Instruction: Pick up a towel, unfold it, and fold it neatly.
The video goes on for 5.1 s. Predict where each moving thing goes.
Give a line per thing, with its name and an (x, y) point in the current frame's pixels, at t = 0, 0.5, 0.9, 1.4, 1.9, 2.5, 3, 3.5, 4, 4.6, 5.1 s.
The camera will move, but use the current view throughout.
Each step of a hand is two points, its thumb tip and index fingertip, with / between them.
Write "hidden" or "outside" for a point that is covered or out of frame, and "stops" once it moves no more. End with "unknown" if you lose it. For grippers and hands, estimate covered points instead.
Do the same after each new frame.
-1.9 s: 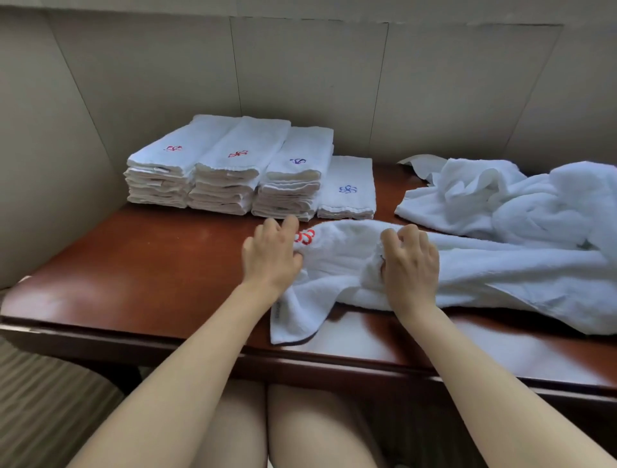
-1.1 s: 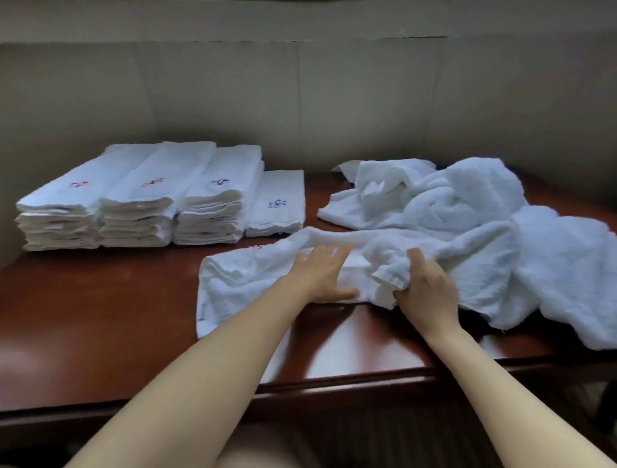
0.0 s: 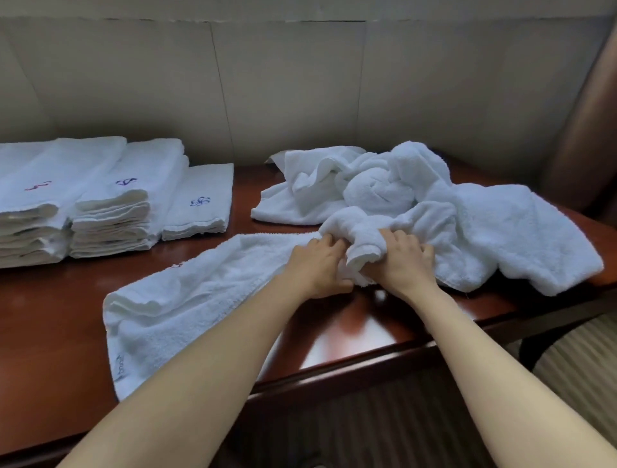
white towel with red flower emblem: (275, 259) (221, 262) (221, 267) (206, 277) (124, 301) (126, 305) (114, 306) (118, 306) (134, 284) (92, 319) (95, 321)
heap of crumpled white towels: (424, 212) (433, 207) (430, 208) (421, 206) (387, 209) (254, 222) stops
left hand: (351, 281)/(346, 245) (270, 260)/(265, 261) (370, 274)/(360, 238) (331, 281)/(313, 264) (236, 313)/(226, 283) outside outside outside (42, 329)/(77, 293) (39, 387)/(26, 376) (51, 360)/(24, 401)
right hand: (353, 258)/(376, 239) (425, 233)/(445, 215) (414, 242)/(423, 230) (412, 236)/(419, 224) (339, 248)/(350, 219) (8, 361)/(22, 328) outside/(17, 326) (40, 350)/(44, 316) (222, 274)/(226, 250) (209, 331)/(195, 321) (242, 287)/(241, 271)

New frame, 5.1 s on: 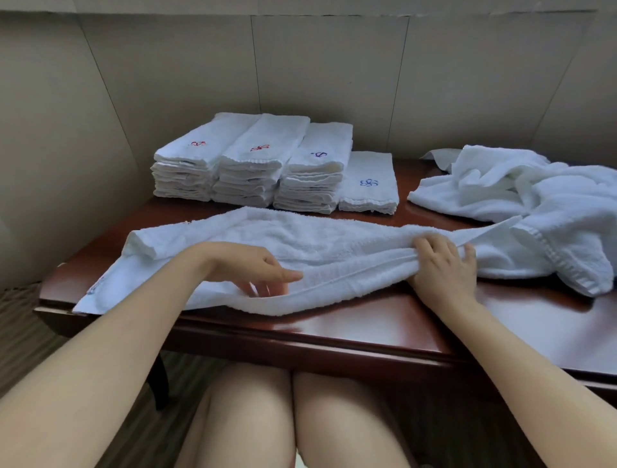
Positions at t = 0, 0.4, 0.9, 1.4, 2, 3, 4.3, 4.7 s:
white towel with red flower emblem: (313, 259) (313, 259) (321, 277) (312, 279) (298, 265) (313, 287) (312, 278) (310, 277)
left hand: (304, 276)/(283, 299) (308, 266)/(303, 242) (295, 280)/(293, 249) (171, 244)/(169, 230) (161, 224)/(160, 208) (326, 225)/(326, 202) (383, 247)/(378, 224) (381, 247)/(376, 224)
right hand: (419, 268)/(419, 253) (428, 296)/(453, 287) (392, 294)/(396, 283) (229, 249)/(219, 244) (182, 225)/(180, 221) (344, 245)/(347, 231) (516, 231)/(522, 228) (458, 246)/(462, 225)

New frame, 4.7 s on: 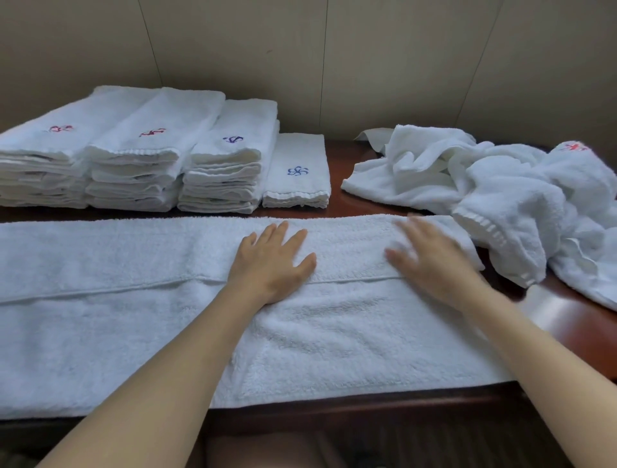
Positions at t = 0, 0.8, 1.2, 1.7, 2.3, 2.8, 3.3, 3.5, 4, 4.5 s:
white towel with red flower emblem: (222, 304) (247, 297) (253, 296) (231, 296) (208, 302) (220, 304) (221, 311) (215, 316) (206, 316) (216, 307)
left hand: (310, 252)/(304, 223) (34, 275)/(17, 252) outside outside (195, 274)/(214, 266) (211, 278)/(231, 272) (287, 294)/(282, 281) (305, 244)/(295, 265) (215, 233)/(210, 213) (143, 235)/(142, 214)
right hand: (394, 242)/(398, 217) (107, 289)/(110, 256) (101, 287)/(110, 264) (78, 285)/(75, 288) (327, 277)/(331, 253) (463, 277)/(439, 266) (407, 262)/(401, 267) (381, 232)/(373, 229) (410, 234)/(417, 224) (161, 243)/(155, 227)

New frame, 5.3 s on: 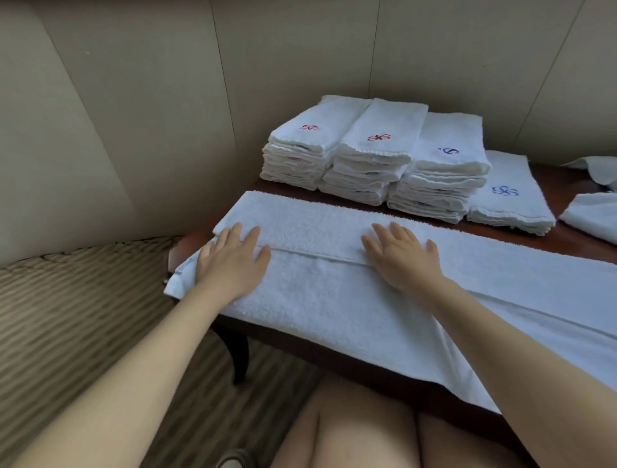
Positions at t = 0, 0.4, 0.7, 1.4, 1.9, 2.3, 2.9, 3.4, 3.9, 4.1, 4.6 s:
white towel with red flower emblem: (429, 294) (437, 299) (424, 299) (440, 307) (413, 293) (426, 300) (423, 293) (414, 289) (422, 257) (412, 247) (399, 254)
left hand: (266, 245)/(257, 221) (261, 237)/(254, 219) (347, 233)/(346, 209) (412, 249)/(398, 228) (376, 248)/(367, 223) (372, 249)/(361, 222) (291, 344)/(292, 269) (204, 297)/(224, 286) (225, 168)/(238, 166) (247, 160)/(261, 153) (250, 167)/(243, 185)
right hand: (368, 237)/(374, 223) (419, 260)/(424, 241) (489, 276)/(492, 257) outside (416, 249)/(406, 240) (411, 252)/(412, 234) (333, 366)/(328, 295) (362, 348)/(343, 315) (404, 211)/(424, 224) (399, 204)/(427, 217) (391, 219)/(414, 232)

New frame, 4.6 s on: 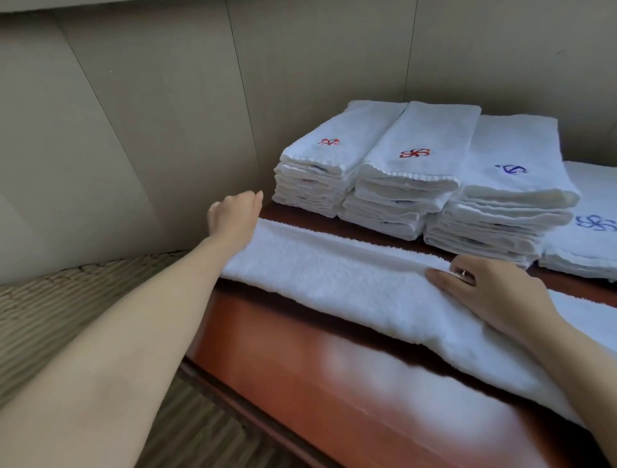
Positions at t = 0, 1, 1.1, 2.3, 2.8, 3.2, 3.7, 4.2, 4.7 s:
white towel with red flower emblem: (439, 309) (469, 328) (488, 334) (457, 314) (459, 320) (453, 319) (479, 323) (435, 307) (436, 309)
left hand: (256, 193)/(248, 213) (458, 266)/(451, 270) (459, 257)/(444, 263) (462, 272)/(422, 271) (467, 268)/(435, 281) (470, 271)/(434, 279) (354, 246)/(345, 228) (255, 232)/(247, 232) (262, 210)/(249, 216)
right hand: (429, 268)/(461, 285) outside outside outside outside outside (393, 257)/(401, 241) (340, 249)/(344, 239) (350, 226)/(362, 230)

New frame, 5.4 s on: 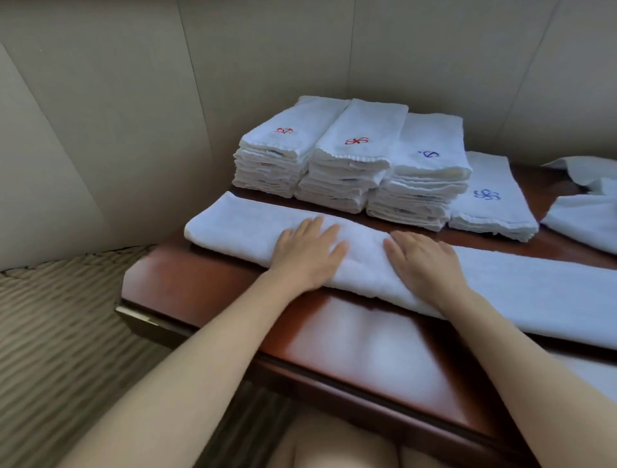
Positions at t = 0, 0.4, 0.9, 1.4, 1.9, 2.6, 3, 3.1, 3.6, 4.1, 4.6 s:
white towel with red flower emblem: (386, 267) (399, 266) (415, 264) (408, 269) (411, 273) (412, 275) (415, 275) (413, 273) (397, 269) (559, 304) (540, 299)
left hand: (342, 235)/(337, 213) (340, 240)/(326, 221) (314, 285)/(352, 264) (252, 259)/(288, 231) (359, 252)/(352, 230) (207, 225)/(188, 222) (186, 221)/(145, 229) (191, 228)/(157, 225) (474, 70)/outside (487, 216)/(494, 221) (445, 250)/(437, 241)
right hand: (389, 241)/(391, 249) (409, 307)/(410, 272) (441, 294)/(424, 269) (472, 312)/(440, 290) (445, 294)/(453, 319) (312, 248)/(321, 228) (324, 235)/(329, 215) (327, 240)/(326, 223) (513, 106)/(438, 127) outside outside

